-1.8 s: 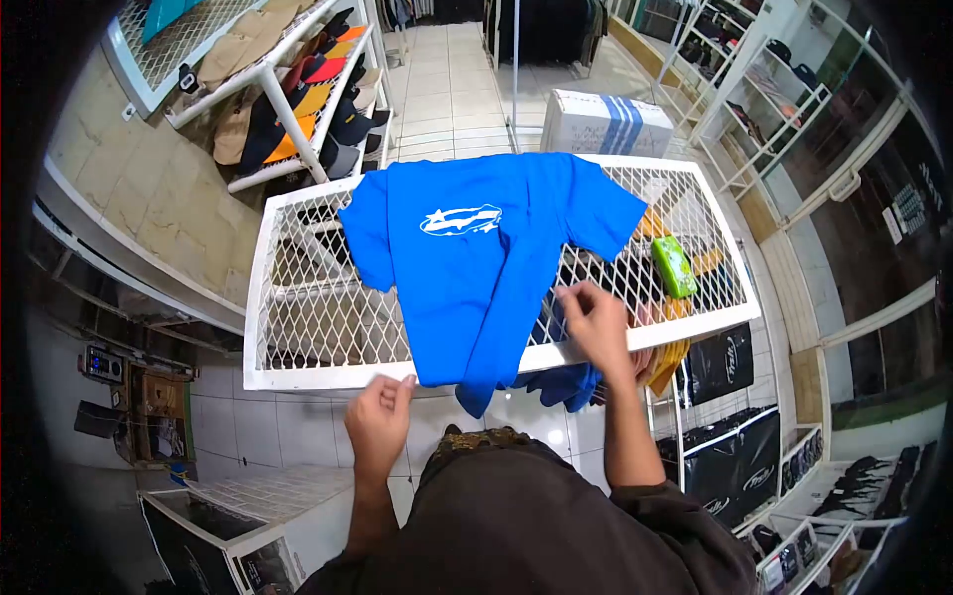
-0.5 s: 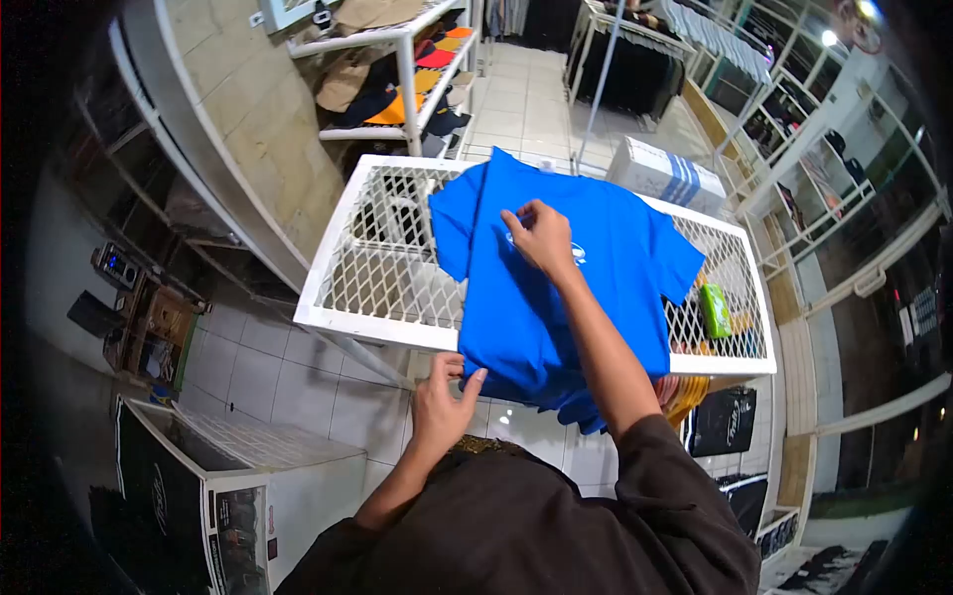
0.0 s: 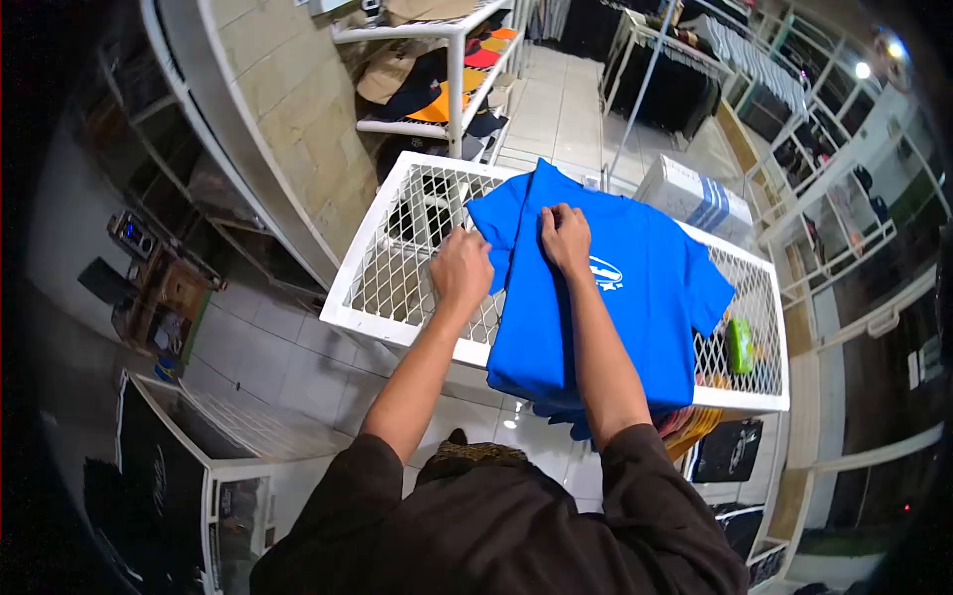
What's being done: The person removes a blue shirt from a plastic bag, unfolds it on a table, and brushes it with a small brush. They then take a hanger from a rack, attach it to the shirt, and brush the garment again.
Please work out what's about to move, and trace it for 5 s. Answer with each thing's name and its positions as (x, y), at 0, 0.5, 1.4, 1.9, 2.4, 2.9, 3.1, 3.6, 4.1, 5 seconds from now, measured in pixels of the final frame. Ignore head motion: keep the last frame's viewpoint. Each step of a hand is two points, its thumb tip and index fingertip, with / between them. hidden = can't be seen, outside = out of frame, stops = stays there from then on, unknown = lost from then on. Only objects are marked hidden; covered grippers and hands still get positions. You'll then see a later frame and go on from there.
blue T-shirt with white logo: (593, 295) (565, 296) (575, 327) (587, 349) (588, 345) (590, 283) (589, 239) (574, 283) (591, 292) (564, 317)
left hand: (489, 244)/(480, 244) (425, 210)/(404, 200) (471, 385)/(500, 378) (460, 402)/(461, 386) (471, 341)/(478, 314) (456, 166)/(472, 165) (465, 89)/(477, 94) (487, 197)/(482, 201) (440, 327)/(431, 295) (438, 409)/(428, 393)
right hand: (543, 209)/(550, 212) (556, 214)/(567, 215) (669, 399)/(680, 401) (685, 395)/(682, 390) (701, 339)/(692, 327) (740, 231)/(725, 226) (750, 168)/(733, 169) (680, 242)/(702, 239) (690, 375)/(704, 348) (670, 442)/(709, 419)

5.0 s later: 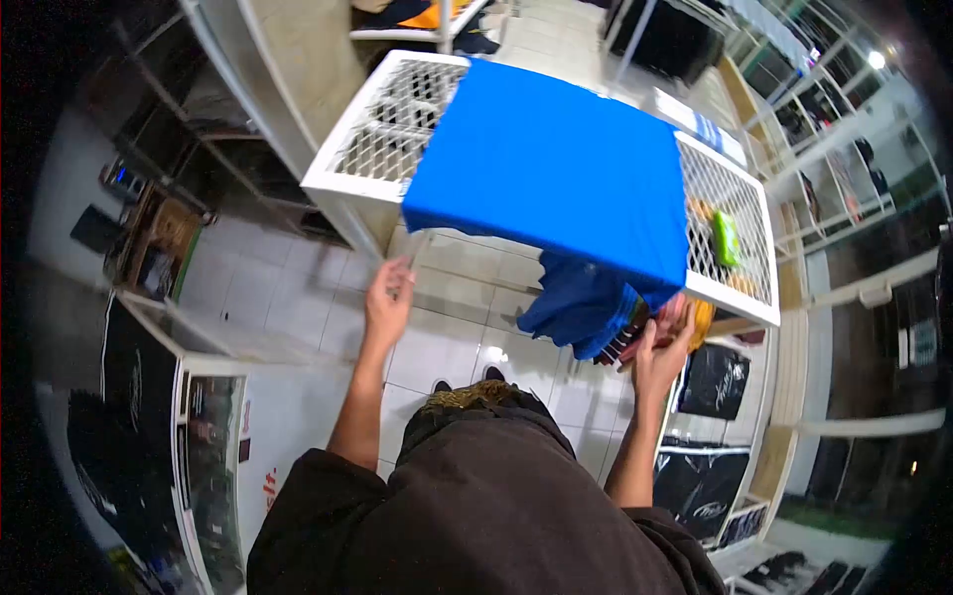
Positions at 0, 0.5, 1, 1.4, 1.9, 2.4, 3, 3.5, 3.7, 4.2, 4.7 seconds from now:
black clothes hanger: hidden hidden outside outside outside (340, 580) (523, 314) (563, 293) (549, 304) (528, 302) (498, 302)
left hand: (410, 277)/(402, 262) (387, 418)/(375, 412) (429, 566)/(423, 563) outside outside (354, 580)/(327, 582) (460, 327)/(450, 305) (459, 248)/(463, 236) (460, 249)/(459, 243) (449, 247)/(455, 237) (454, 243)/(462, 227)
right hand: (654, 324)/(695, 301) (457, 365)/(441, 353) (398, 536)/(383, 537) outside outside (369, 519)/(353, 516) (557, 308)/(558, 284) (591, 319)/(603, 303) (576, 330)/(589, 313) (562, 325)/(572, 306) (535, 322)/(540, 303)

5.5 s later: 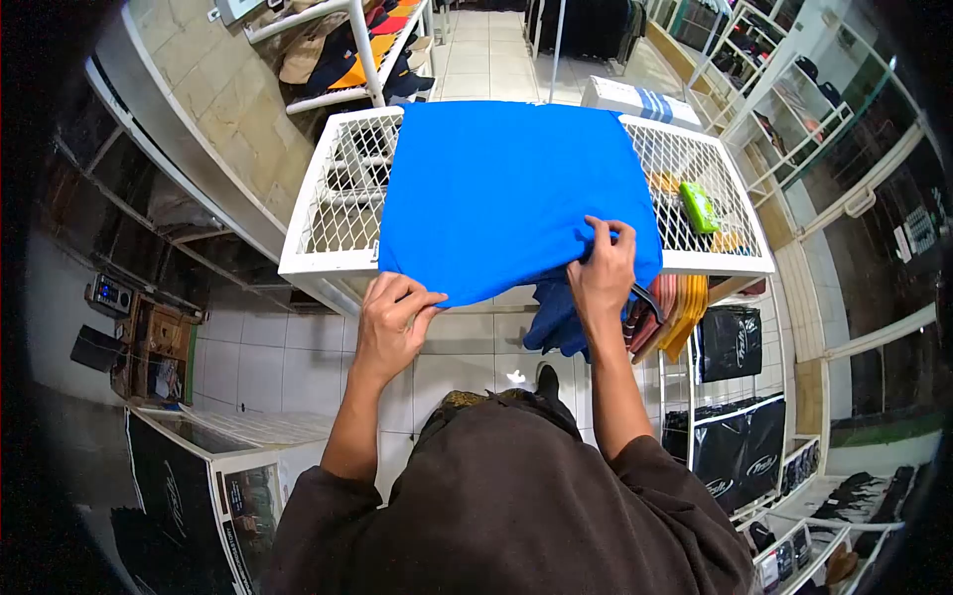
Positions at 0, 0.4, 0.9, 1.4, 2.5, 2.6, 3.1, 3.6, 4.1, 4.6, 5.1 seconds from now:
blue T-shirt with white logo: (511, 193) (520, 187) (522, 186) (527, 177) (513, 168) (507, 176) (505, 180) (505, 182) (507, 180) (497, 205) (484, 197)
left hand: (434, 310)/(438, 298) (479, 226)/(468, 210) (456, 215)/(448, 207) (486, 206)/(471, 204) (413, 268)/(412, 266) (406, 288)/(405, 288) (450, 257)/(429, 255) (450, 257)/(409, 196) (402, 277)/(402, 259) (410, 281)/(407, 280) (437, 247)/(411, 197)
right hand: (582, 257)/(591, 219) (584, 243)/(588, 230) (679, 284)/(687, 265) (611, 228)/(619, 221) (613, 275)/(611, 259) (616, 289)/(619, 280) (534, 246)/(543, 237) (531, 249)/(564, 195) (598, 276)/(599, 252) (582, 272)/(594, 267) (556, 240)/(588, 211)

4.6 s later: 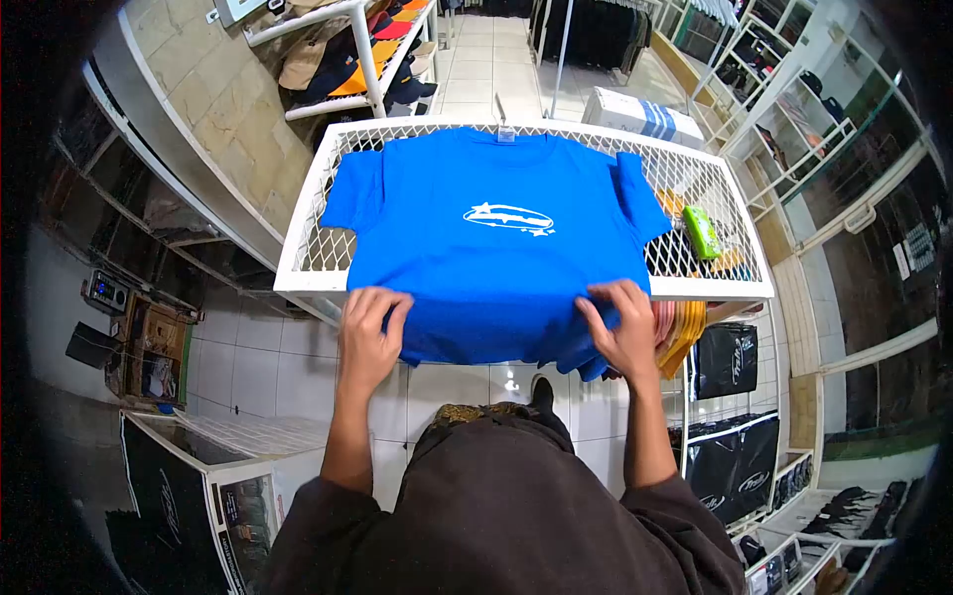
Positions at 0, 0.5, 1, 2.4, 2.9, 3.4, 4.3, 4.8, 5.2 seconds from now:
blue T-shirt with white logo: (499, 250) (497, 241) (492, 233) (495, 214) (492, 297) (521, 333) (603, 464) (659, 427) (662, 412)
black clothes hanger: hidden hidden hidden (527, 70) (535, 160) (562, 199) (626, 340) (678, 325) (657, 339)
left hand: (407, 307)/(404, 305) (435, 271)/(410, 218) (436, 242)/(418, 201) (462, 175)/(452, 140) (454, 188)/(477, 133) (465, 250)/(491, 179) (552, 411)/(576, 366) (651, 377)/(654, 347) (667, 348)/(646, 335)
right hand: (582, 302)/(594, 297) (556, 266)/(590, 236) (531, 191)/(544, 176) (534, 10)/(528, 6) (536, 240)/(550, 228) (530, 298)/(544, 282) (619, 386)/(630, 359) (712, 328)/(719, 306) (709, 227)/(713, 213)

